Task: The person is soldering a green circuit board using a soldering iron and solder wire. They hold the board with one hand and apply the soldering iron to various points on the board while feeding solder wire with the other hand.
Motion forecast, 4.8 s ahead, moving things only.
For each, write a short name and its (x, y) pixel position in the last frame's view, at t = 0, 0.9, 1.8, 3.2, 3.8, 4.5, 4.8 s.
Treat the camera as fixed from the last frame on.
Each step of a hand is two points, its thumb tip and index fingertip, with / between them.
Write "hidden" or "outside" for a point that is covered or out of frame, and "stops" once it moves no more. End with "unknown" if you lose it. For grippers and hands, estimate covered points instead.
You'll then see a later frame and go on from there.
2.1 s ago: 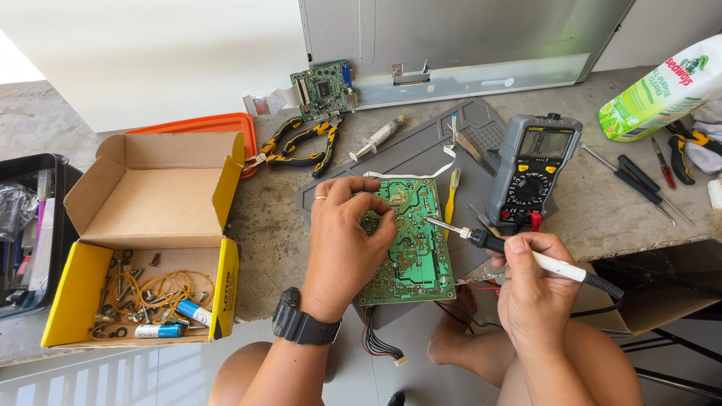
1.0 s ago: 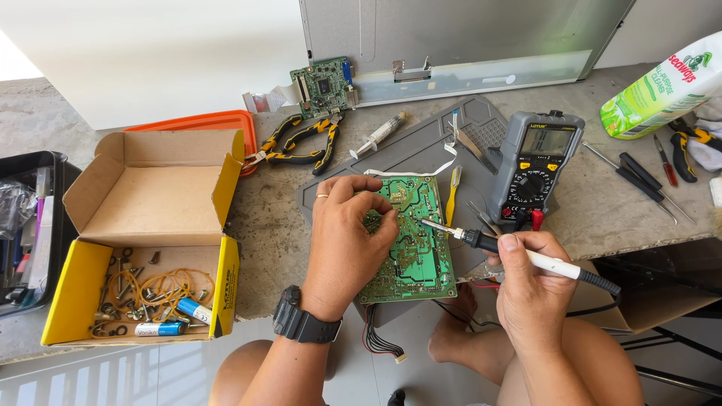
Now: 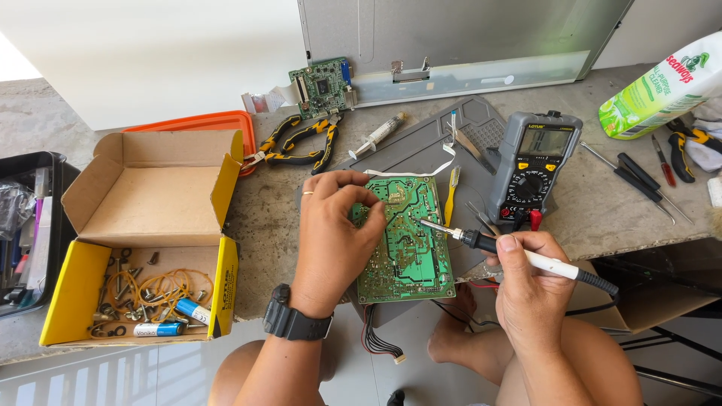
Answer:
black and white soldering iron: (520, 255) (534, 242) (528, 251) (530, 256) (529, 261) stops
thin solder wire: (389, 201) (378, 195) (385, 206) (380, 214) (348, 210) (388, 237) (403, 238)
left hand: (379, 204)/(377, 208) (368, 200)/(365, 205) (373, 212)/(371, 216) (369, 219)/(367, 221) (336, 217)/(332, 221) (377, 240)/(369, 246) (391, 242)/(385, 248)
right hand: (508, 239)/(505, 246) (543, 231)/(540, 239) (522, 236)/(517, 241) (525, 240)/(520, 246) (524, 248)/(517, 256) (520, 250)/(514, 256) (517, 250)/(511, 253)

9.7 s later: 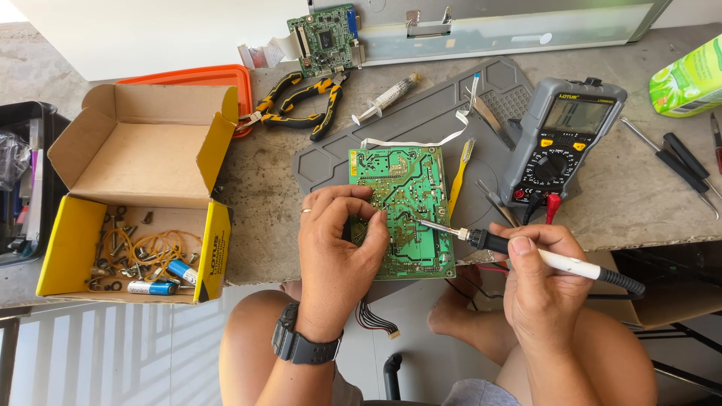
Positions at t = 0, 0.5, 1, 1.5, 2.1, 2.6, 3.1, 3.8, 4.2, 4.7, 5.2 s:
black and white soldering iron: (529, 253) (530, 256) (526, 255) (530, 258) (529, 260) (541, 250) (543, 249) (536, 251) stops
thin solder wire: (393, 209) (392, 208) (389, 207) (390, 208) (390, 208) (384, 203) (373, 203) (379, 203) stops
left hand: (379, 215)/(373, 221) (379, 214)/(372, 221) (380, 214)/(373, 222) (379, 214)/(373, 221) (381, 215)/(373, 224) (373, 214)/(365, 220) stops
right hand: (522, 240)/(516, 238) (518, 251)/(520, 241) (514, 249)/(517, 241) (514, 251)/(518, 243) (513, 253)/(518, 245) (536, 240)/(533, 238) (539, 237)/(532, 240) (532, 239)/(524, 240) stops

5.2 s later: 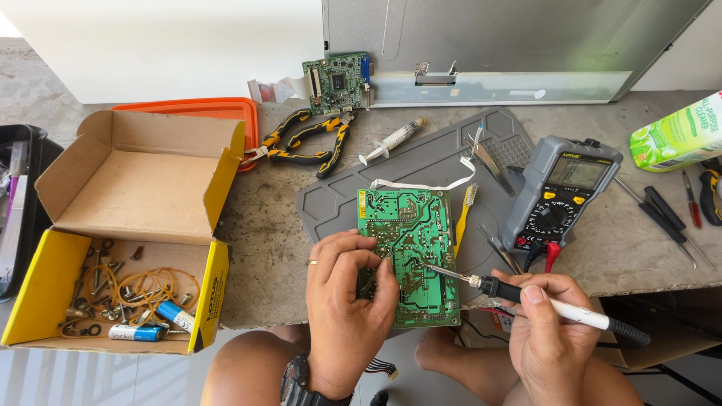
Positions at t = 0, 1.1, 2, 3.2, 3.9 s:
thin solder wire: (391, 254) (393, 250) (402, 253) (414, 258) (416, 258)
left hand: (382, 259)/(376, 267) (384, 257)/(377, 267) (391, 259)/(384, 265) (406, 259)/(400, 267) (405, 260)/(400, 268)

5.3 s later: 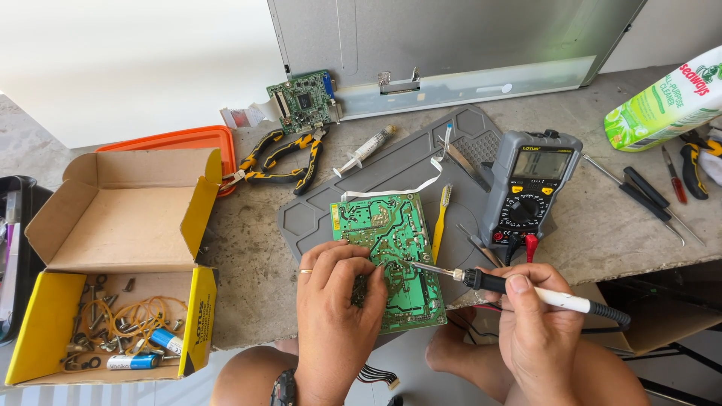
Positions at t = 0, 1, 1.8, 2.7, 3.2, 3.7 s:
thin solder wire: (388, 264) (393, 265) (392, 265) (388, 262) (370, 252) (382, 260)
left hand: (377, 266)/(371, 271) (384, 268)/(378, 272) (380, 266)/(377, 273) (379, 266)/(371, 271) (360, 259)/(354, 263) (373, 262)/(365, 267)

